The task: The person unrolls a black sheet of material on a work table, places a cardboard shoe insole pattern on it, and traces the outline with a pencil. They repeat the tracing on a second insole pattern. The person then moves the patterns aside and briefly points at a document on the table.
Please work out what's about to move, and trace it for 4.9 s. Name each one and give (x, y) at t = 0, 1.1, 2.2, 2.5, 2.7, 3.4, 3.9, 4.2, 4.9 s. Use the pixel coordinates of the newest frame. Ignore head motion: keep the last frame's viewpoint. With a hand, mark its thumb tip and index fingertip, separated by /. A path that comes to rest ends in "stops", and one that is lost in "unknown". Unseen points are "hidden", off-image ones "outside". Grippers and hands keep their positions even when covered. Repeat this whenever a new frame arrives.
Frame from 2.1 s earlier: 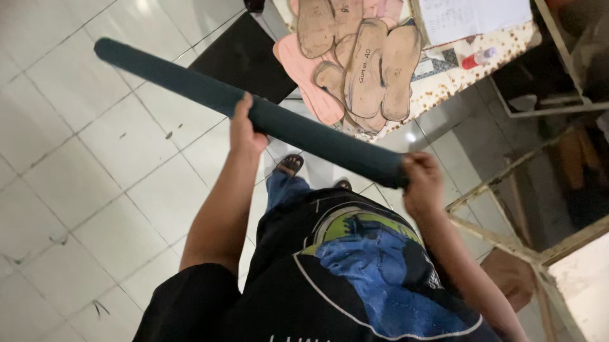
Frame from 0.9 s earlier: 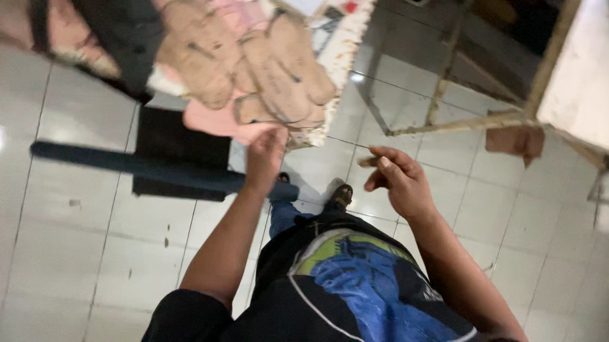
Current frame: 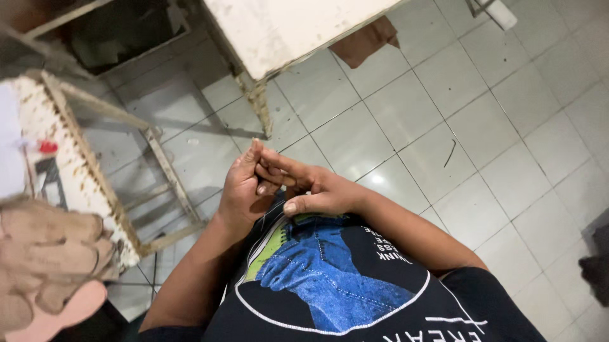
left hand: (250, 141)/(270, 158) outside outside outside outside outside outside outside outside
right hand: (288, 208)/(263, 150) (431, 6)/(426, 14) outside outside outside outside outside outside outside

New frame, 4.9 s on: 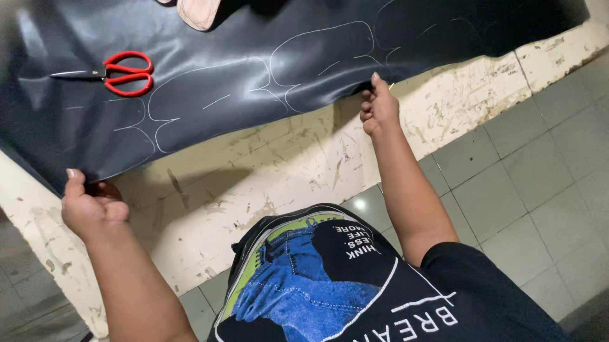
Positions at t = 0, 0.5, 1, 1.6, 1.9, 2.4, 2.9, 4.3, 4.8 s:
large black sheet of material: (266, 62) (267, 82) (261, 110) (258, 122) (258, 125) (258, 117) (254, 95) (224, 89) (214, 94)
thin yellow marking pencil: (391, 86) (413, 90) (433, 92) (416, 100) (413, 110) (451, 84) hidden hidden outside
left hand: (71, 171)/(79, 176) (77, 204)/(88, 213) (139, 239)/(148, 250) (120, 258)/(130, 269) (118, 269)/(126, 279) (109, 289)/(98, 302) (165, 197)/(128, 192) (111, 243)/(114, 253) (110, 253)/(113, 264)
right hand: (375, 74)/(370, 88) (388, 81)/(396, 88) (411, 97)/(421, 99) (394, 107)/(399, 111) (389, 113)/(399, 120) (429, 86)/(438, 88) (306, 77)/(300, 67) outside outside

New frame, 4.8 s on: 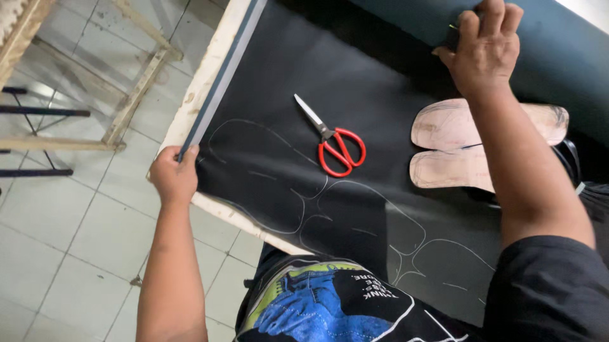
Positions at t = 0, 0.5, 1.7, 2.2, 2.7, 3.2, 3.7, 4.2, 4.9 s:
cardboard double insole pattern: (471, 145) (471, 145) (471, 145) (471, 145) (471, 145) (444, 94) (390, 118) (374, 151) (374, 151)
large black sheet of material: (390, 147) (412, 158) (405, 177) (395, 171) (408, 168) (415, 184) (378, 226) (387, 216) (406, 262)
tied bundle of black cut pieces: (576, 181) (576, 181) (565, 143) (563, 121) (562, 98) (539, 105) stops
thin yellow marking pencil: (454, 27) hidden (552, 163) hidden hidden hidden (410, 166) (460, 327) (479, 331)
left hand: (195, 148)/(185, 154) (185, 139)/(175, 147) (155, 139)/(147, 149) (150, 139)/(143, 149) (155, 143)/(145, 154) (181, 138)/(168, 141) (199, 140)/(192, 144) (192, 139)/(190, 142) (173, 119)/(166, 126)
right hand: (448, 59)/(467, 27) (540, 42)/(574, 20) (550, 136)/(535, 142) unknown

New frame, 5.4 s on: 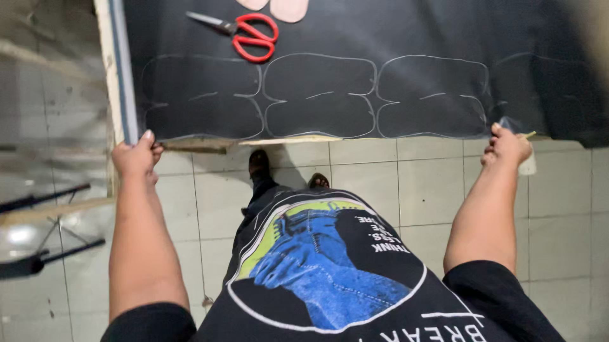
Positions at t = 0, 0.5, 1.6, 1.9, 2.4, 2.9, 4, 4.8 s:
red-handled scissors: (234, 30) (234, 30) (297, 66) (356, 59) (428, 77) (422, 64) (421, 42) (421, 42)
cardboard double insole pattern: (278, 8) (278, 8) (278, 8) (278, 8) (278, 8) (278, 8) outside (214, 55)
large black sheet of material: (352, 71) (355, 86) (373, 72) (357, 72) stops
thin yellow marking pencil: (528, 135) (522, 157) hidden hidden hidden hidden (337, 41) (328, 76)
left hand: (150, 132)/(149, 137) (163, 160)/(165, 166) (242, 117)/(228, 92) (253, 86)/(240, 59) (235, 12)/outside (255, 95)/(252, 65) (222, 120)/(209, 91) (212, 108)/(184, 78)
right hand: (493, 126)/(508, 134) (492, 147)/(507, 156) (327, 89)/(334, 71) (377, 92)/(384, 81) (430, 117)/(443, 112) (426, 102)/(442, 95) (319, 55)/(354, 40) (307, 95)/(329, 69)

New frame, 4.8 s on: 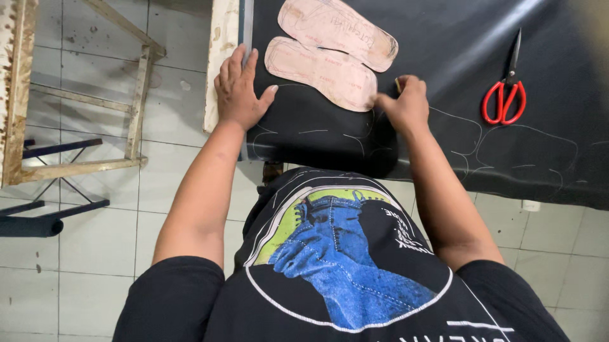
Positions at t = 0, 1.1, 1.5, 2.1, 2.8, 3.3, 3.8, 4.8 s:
cardboard double insole pattern: (330, 52) (309, 46) (308, 46) (306, 45) (306, 43) (310, 48) (300, 43) (256, 35)
thin yellow marking pencil: (398, 85) hidden hidden hidden hidden hidden hidden (232, 61)
left hand: (274, 90)/(254, 53) (260, 84)/(252, 65) (258, 84)/(251, 66) (257, 85)/(250, 66) (257, 84)/(249, 65) (286, 80)/(291, 74) (341, 109)/(336, 88) (334, 107)/(338, 82)
right hand: (371, 99)/(399, 78) (366, 95)/(376, 72) (365, 95)/(375, 72) (364, 95)/(373, 71) (364, 93)/(374, 69) (364, 95)/(375, 73) (322, 60)/(323, 57) (228, 63)/(231, 64)

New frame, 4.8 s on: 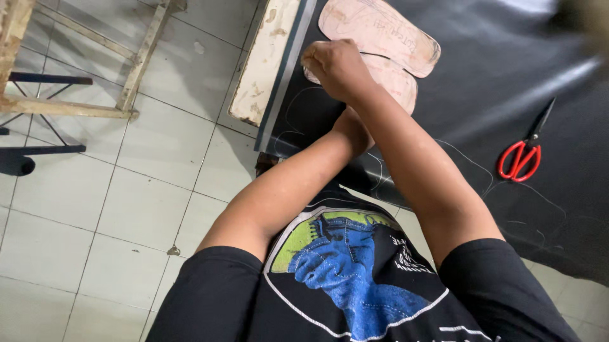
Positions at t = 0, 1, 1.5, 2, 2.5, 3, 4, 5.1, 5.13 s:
cardboard double insole pattern: (373, 55) (359, 52) (369, 53) (372, 54) (372, 55) (370, 56) (373, 53) stops
thin yellow marking pencil: (309, 59) (406, 42) (452, 34) (435, 64) (413, 73) (416, 74) (420, 77) (436, 88) (431, 95)
left hand: (382, 127)/(392, 104) (366, 116)/(367, 93) (369, 114)/(375, 90) (373, 114)/(377, 95) (373, 110)/(377, 100) (377, 71)/(373, 83) (373, 84)/(374, 85) (372, 100)/(380, 87) (371, 100)/(380, 87)
right hand: (306, 60)/(307, 61) outside (448, 34)/(447, 33) (429, 64)/(432, 67) (420, 73)/(421, 73) (412, 111)/(414, 111) (407, 75)/(404, 75) (430, 85)/(430, 83) (427, 90)/(429, 88)

